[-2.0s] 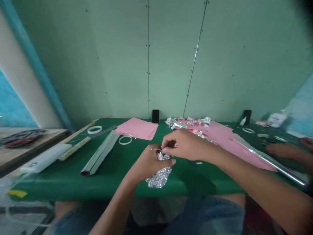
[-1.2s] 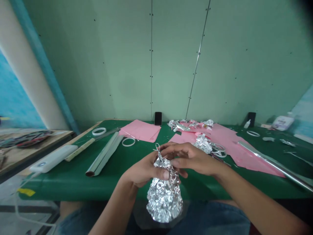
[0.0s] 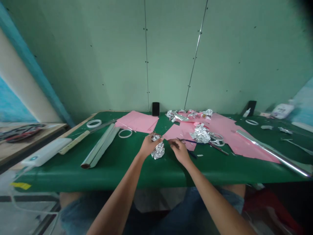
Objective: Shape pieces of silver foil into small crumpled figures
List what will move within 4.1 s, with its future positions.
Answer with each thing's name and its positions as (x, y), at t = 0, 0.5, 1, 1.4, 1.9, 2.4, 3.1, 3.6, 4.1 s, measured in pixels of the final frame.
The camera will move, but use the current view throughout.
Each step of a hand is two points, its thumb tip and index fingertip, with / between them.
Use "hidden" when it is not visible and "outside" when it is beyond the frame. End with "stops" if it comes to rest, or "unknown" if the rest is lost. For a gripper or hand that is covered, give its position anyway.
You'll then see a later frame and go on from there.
crumpled silver foil figure with wire loop: (157, 148) (157, 149) (160, 157) (158, 164) (156, 166) (157, 166) (157, 162) (158, 167) (163, 172)
left hand: (164, 139)/(161, 138) (154, 135)/(154, 139) (153, 142)/(157, 144) (158, 146)/(158, 146) (157, 150)/(158, 149) (154, 148)/(159, 148) (151, 148)/(158, 149) (156, 150)/(163, 154) unknown
right hand: (171, 144)/(168, 142) (166, 156)/(159, 146) (173, 158)/(164, 150) (170, 164)/(157, 160) (166, 171)/(157, 168) (168, 164)/(164, 164) (165, 164)/(165, 168) (169, 159)/(168, 166) (173, 157)/(169, 165)

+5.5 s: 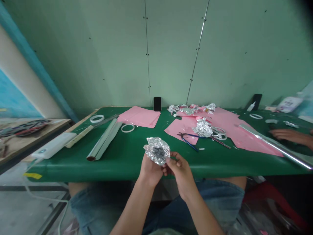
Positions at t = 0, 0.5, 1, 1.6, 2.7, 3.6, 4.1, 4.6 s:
crumpled silver foil figure with wire loop: (157, 151) (161, 149) (165, 145) (162, 145) (163, 155) (164, 156) (164, 159) (163, 156)
left hand: (158, 147)/(162, 153) (161, 147)/(161, 147) (160, 146)/(160, 146) (160, 148)/(152, 141) (163, 148)/(161, 145) (160, 149)/(161, 144) (162, 150)/(163, 147) (162, 150)/(164, 148)
right hand: (166, 157)/(166, 156) (170, 160)/(176, 147) (173, 155)/(174, 160) (176, 156)/(180, 145) (174, 145)/(171, 146) (176, 150)/(175, 154) (172, 153)/(175, 161) (176, 150)/(175, 155)

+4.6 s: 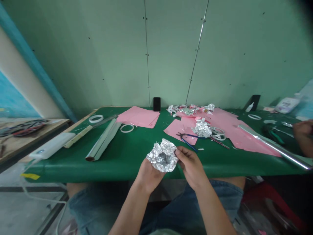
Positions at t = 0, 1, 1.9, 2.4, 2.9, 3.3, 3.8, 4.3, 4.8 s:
crumpled silver foil figure with wire loop: (163, 156) (161, 150) (163, 150) (167, 150) (169, 152) (163, 151) (159, 152) (160, 144) (159, 144)
left hand: (161, 151)/(163, 148) (158, 150)/(161, 149) (161, 154)/(164, 155) (160, 149)/(165, 156) unknown
right hand: (176, 150)/(174, 155) (169, 158)/(170, 161) (168, 162)/(168, 159) (170, 161)/(166, 170) (167, 164)/(167, 176) (163, 174)/(158, 187) (177, 160)/(174, 161) (176, 143)/(172, 142) (170, 150)/(164, 149)

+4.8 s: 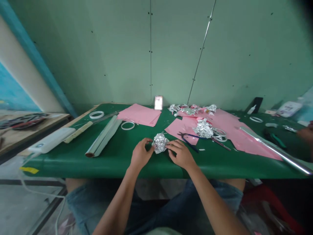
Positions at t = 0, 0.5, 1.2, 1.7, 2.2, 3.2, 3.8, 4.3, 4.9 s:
left hand: (154, 146)/(153, 142) (156, 150)/(156, 150) (153, 151)/(156, 150) (162, 155)/(163, 152) (163, 155)/(165, 152) (162, 155)/(163, 152) (162, 150)/(162, 149) (163, 152)/(162, 150) (159, 154)/(161, 153)
right hand: (171, 149)/(165, 148) (169, 152)/(164, 149) (169, 152)/(168, 155) (173, 150)/(167, 149) (173, 149)/(168, 150) (168, 153)/(167, 154) (166, 151)/(166, 150) stops

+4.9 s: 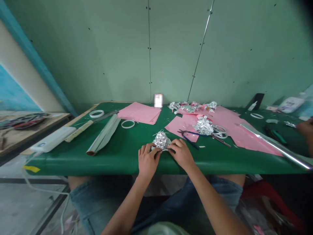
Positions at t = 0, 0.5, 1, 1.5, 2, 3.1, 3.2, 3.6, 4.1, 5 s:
left hand: (160, 151)/(161, 150) (157, 157)/(163, 153) (159, 161)/(165, 154) (154, 156)/(155, 149) (157, 156)/(160, 152) (158, 154)/(160, 149) (159, 154)/(160, 149) (159, 154)/(161, 148) (157, 154)/(158, 148) (157, 150)/(155, 144)
right hand: (169, 148)/(167, 149) (174, 156)/(165, 152) (174, 157)/(164, 152) (174, 156)/(165, 150) (167, 157)/(163, 154) (167, 157)/(162, 151) (167, 154)/(162, 149) (165, 154)/(162, 149) (164, 155)/(162, 151) (166, 155)/(163, 152)

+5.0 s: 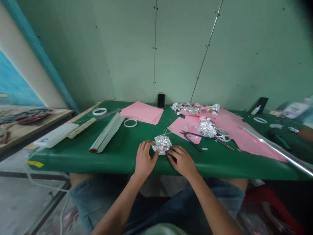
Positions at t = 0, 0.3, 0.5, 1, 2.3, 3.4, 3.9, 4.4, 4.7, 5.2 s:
crumpled silver foil figure with wire loop: (162, 144) (165, 141) (160, 127) (162, 131) (166, 136) (165, 132) (163, 131) (163, 133) stops
left hand: (160, 149)/(158, 144) (164, 134)/(163, 131) (158, 121)/(159, 122) (160, 124)/(159, 122) (164, 126)/(166, 127) (161, 123)/(164, 123) (162, 125)/(163, 120) (163, 125)/(163, 122) stops
right hand: (169, 155)/(165, 152) (175, 152)/(171, 149) (175, 139)/(175, 131) (170, 135)/(165, 135) (175, 135)/(168, 130) (175, 134)/(173, 134) (173, 135)/(171, 133) (171, 136)/(169, 132) (175, 136)/(172, 137) (172, 136)/(169, 136)

